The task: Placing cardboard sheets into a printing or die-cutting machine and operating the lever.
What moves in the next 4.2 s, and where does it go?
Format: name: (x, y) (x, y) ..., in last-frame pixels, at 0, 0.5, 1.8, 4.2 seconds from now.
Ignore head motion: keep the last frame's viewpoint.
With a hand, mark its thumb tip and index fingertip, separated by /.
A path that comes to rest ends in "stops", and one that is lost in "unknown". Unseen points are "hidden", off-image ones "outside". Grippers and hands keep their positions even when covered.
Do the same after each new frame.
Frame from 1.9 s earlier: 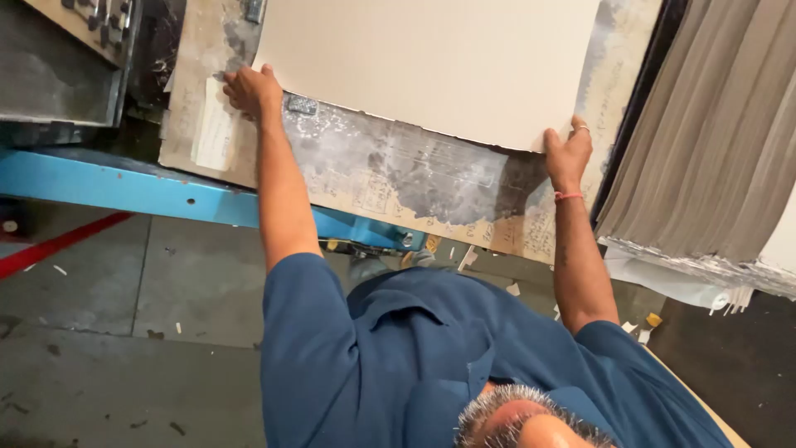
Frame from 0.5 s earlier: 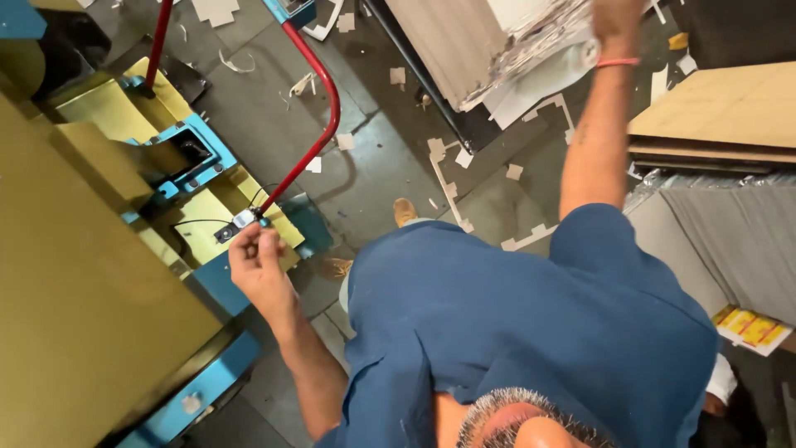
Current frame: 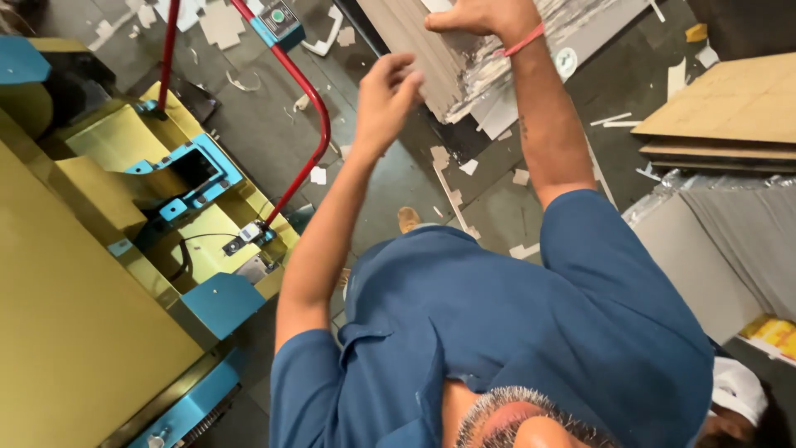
white cardboard sheet: (440, 6) (434, 11) (120, 221) hidden
white cardboard sheet: hidden hidden (443, 65) (437, 27)
left hand: (419, 76)/(413, 57) (345, 46)/(362, 49) (92, 302)/(94, 310) (318, 84)/(332, 84)
right hand: (429, 23)/(459, 11) outside (273, 148)/(269, 116) outside

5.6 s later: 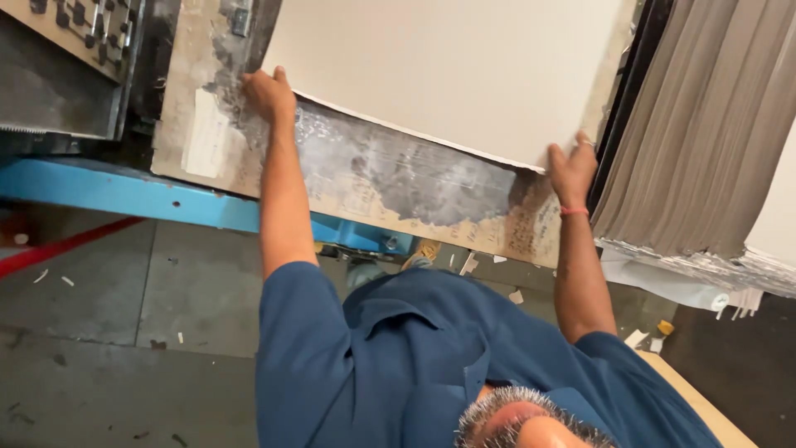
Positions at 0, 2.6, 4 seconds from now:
white cardboard sheet: (777, 218) (755, 226) (411, 64)
left hand: (281, 64)/(269, 73) (619, 175)/(624, 177) (253, 70)/(243, 79)
right hand: (558, 142)/(586, 127) outside (528, 139)/(552, 121)

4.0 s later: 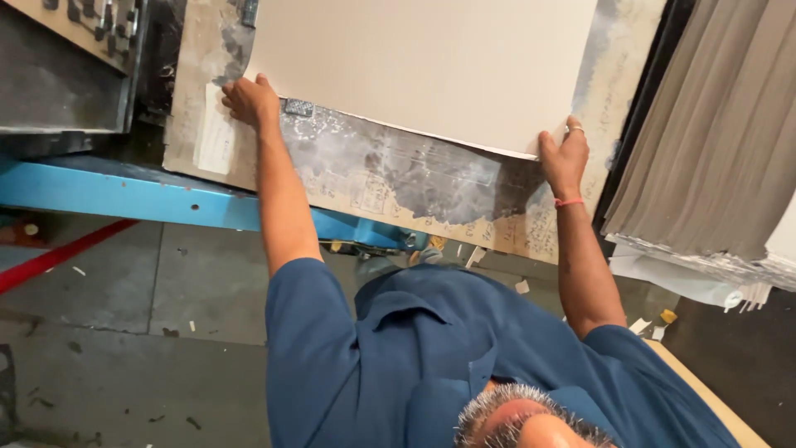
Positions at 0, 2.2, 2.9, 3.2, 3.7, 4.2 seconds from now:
white cardboard sheet: (420, 65) hidden (422, 120) hidden hidden hidden
white cardboard sheet: (785, 239) (781, 191) (731, 183) (527, 89) (401, 49) (350, 51)
left hand: (261, 77)/(251, 86) (679, 166)/(675, 177) (650, 239)/(658, 200) (311, 97)/(321, 87) (246, 73)/(235, 79) (223, 105)/(218, 106)

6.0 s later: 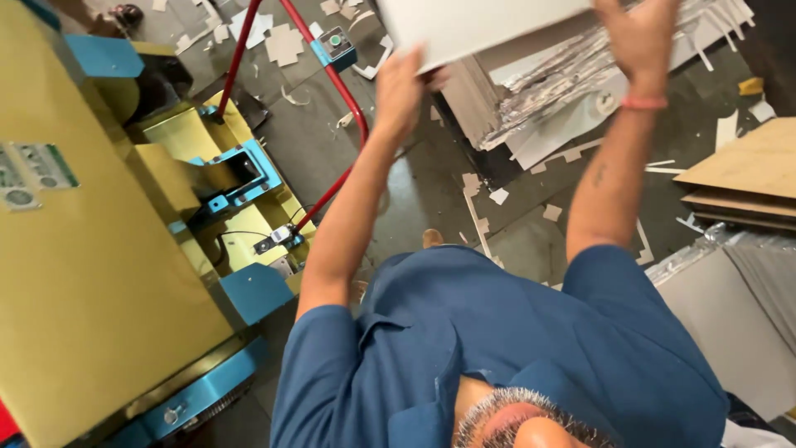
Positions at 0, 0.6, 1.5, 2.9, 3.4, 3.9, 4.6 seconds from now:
white cardboard sheet: (485, 22) (380, 118) (170, 207) hidden hidden hidden outside
white cardboard sheet: hidden (521, 58) (521, 58) (521, 58) (480, 46) (465, 73) (185, 258)
left hand: (418, 51)/(435, 58) (213, 233)/(197, 212) (140, 294)/(142, 304) (299, 264)/(294, 258) (457, 127)/(455, 119) (381, 106)/(398, 106) (96, 372)/(97, 344)

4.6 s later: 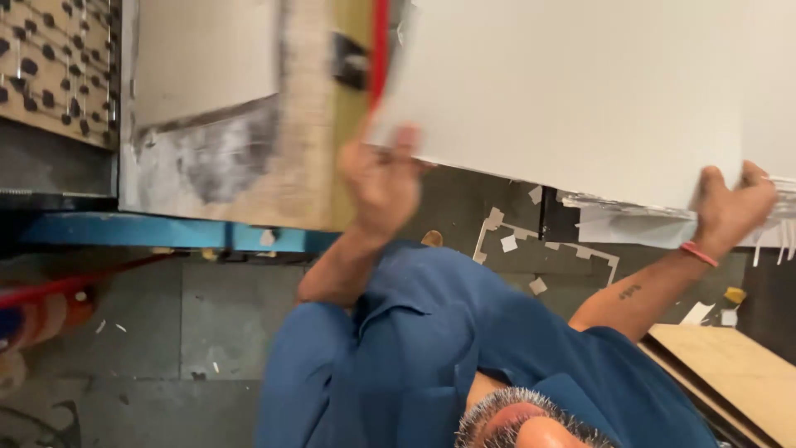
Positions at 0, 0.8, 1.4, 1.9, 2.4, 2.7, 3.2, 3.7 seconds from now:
white cardboard sheet: (566, 90) (293, 40) (141, 40) stops
white cardboard sheet: (771, 93) (771, 93) (771, 93) (771, 93) (710, 119) (727, 114) (686, 136) (643, 108)
left hand: (409, 122)/(408, 100) (208, 92)/(201, 103) (216, 170)/(211, 164) (450, 188)/(447, 177) (628, 168)/(627, 158) (726, 158)/(713, 163) (468, 122)/(473, 126) (497, 168)/(484, 134)
right hand: (706, 180)/(729, 167) (461, 85)/(486, 64) (437, 65)/(444, 39) (660, 113)/(684, 101) (685, 126)/(704, 132) (699, 124)/(708, 126) (784, 238)/outside (711, 191)/(747, 187)

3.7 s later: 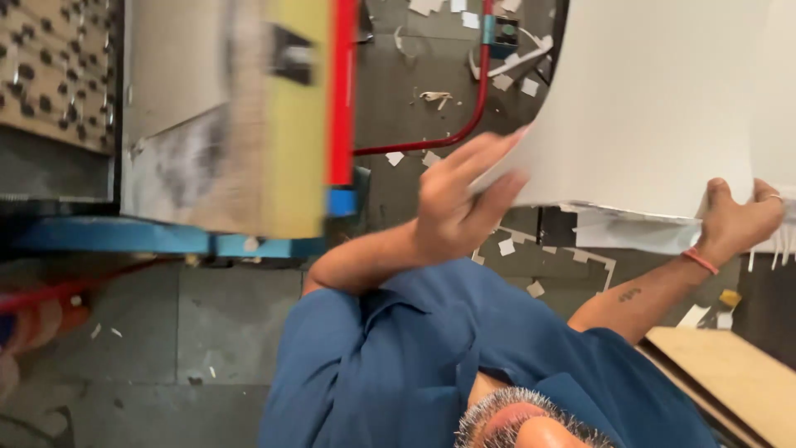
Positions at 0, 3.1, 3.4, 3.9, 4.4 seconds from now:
white cardboard sheet: (647, 106) hidden hidden (122, 87) hidden
white cardboard sheet: (776, 106) (686, 118) (653, 144) (549, 96) (367, 60)
left hand: (509, 161)/(497, 129) (615, 98)/(620, 107) (457, 125)/(463, 124) (375, 170)/(372, 146) (205, 95)/(207, 102)
right hand: (715, 190)/(750, 185) (781, 191)/outside (777, 258)/outside (682, 174)/(717, 164) (499, 129)/(523, 111)

